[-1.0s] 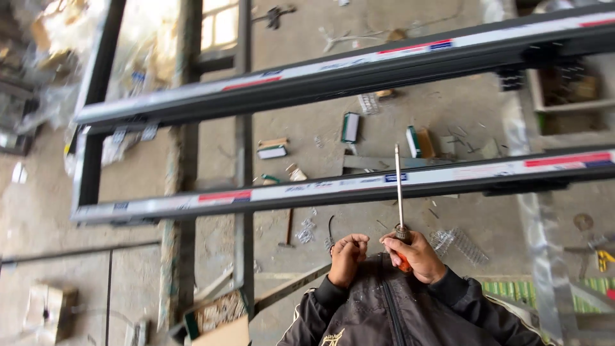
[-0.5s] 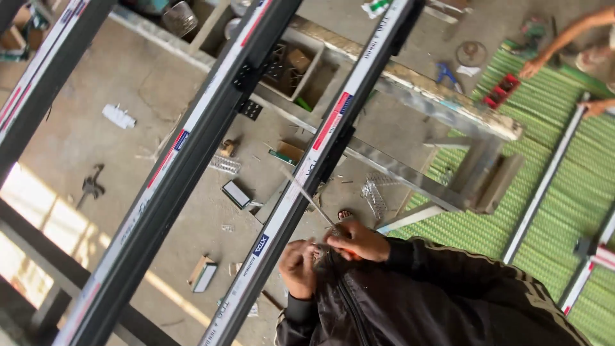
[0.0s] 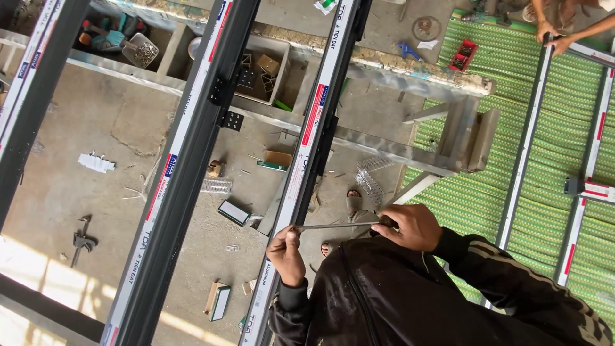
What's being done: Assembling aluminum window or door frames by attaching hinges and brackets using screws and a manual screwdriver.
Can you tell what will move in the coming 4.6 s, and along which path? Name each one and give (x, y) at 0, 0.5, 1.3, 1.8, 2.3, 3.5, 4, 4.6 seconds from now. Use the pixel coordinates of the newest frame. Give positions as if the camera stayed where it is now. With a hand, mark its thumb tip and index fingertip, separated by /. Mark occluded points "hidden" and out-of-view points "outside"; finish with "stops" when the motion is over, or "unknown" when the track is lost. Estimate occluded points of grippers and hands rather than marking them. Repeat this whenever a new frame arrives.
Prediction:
orange-handled screwdriver: (360, 224) (367, 140) outside outside outside outside outside (346, 7)
small metal screw: (293, 228) (301, 127) outside outside outside outside outside hidden
left hand: (291, 232)/(294, 226) (298, 124)/(303, 132) outside outside outside (300, 62)/(291, 53) (280, 76)/(294, 72) (269, 12)/(273, 3)
right hand: (374, 228)/(384, 220) (399, 156)/(391, 136) outside outside outside outside outside (369, 1)/outside

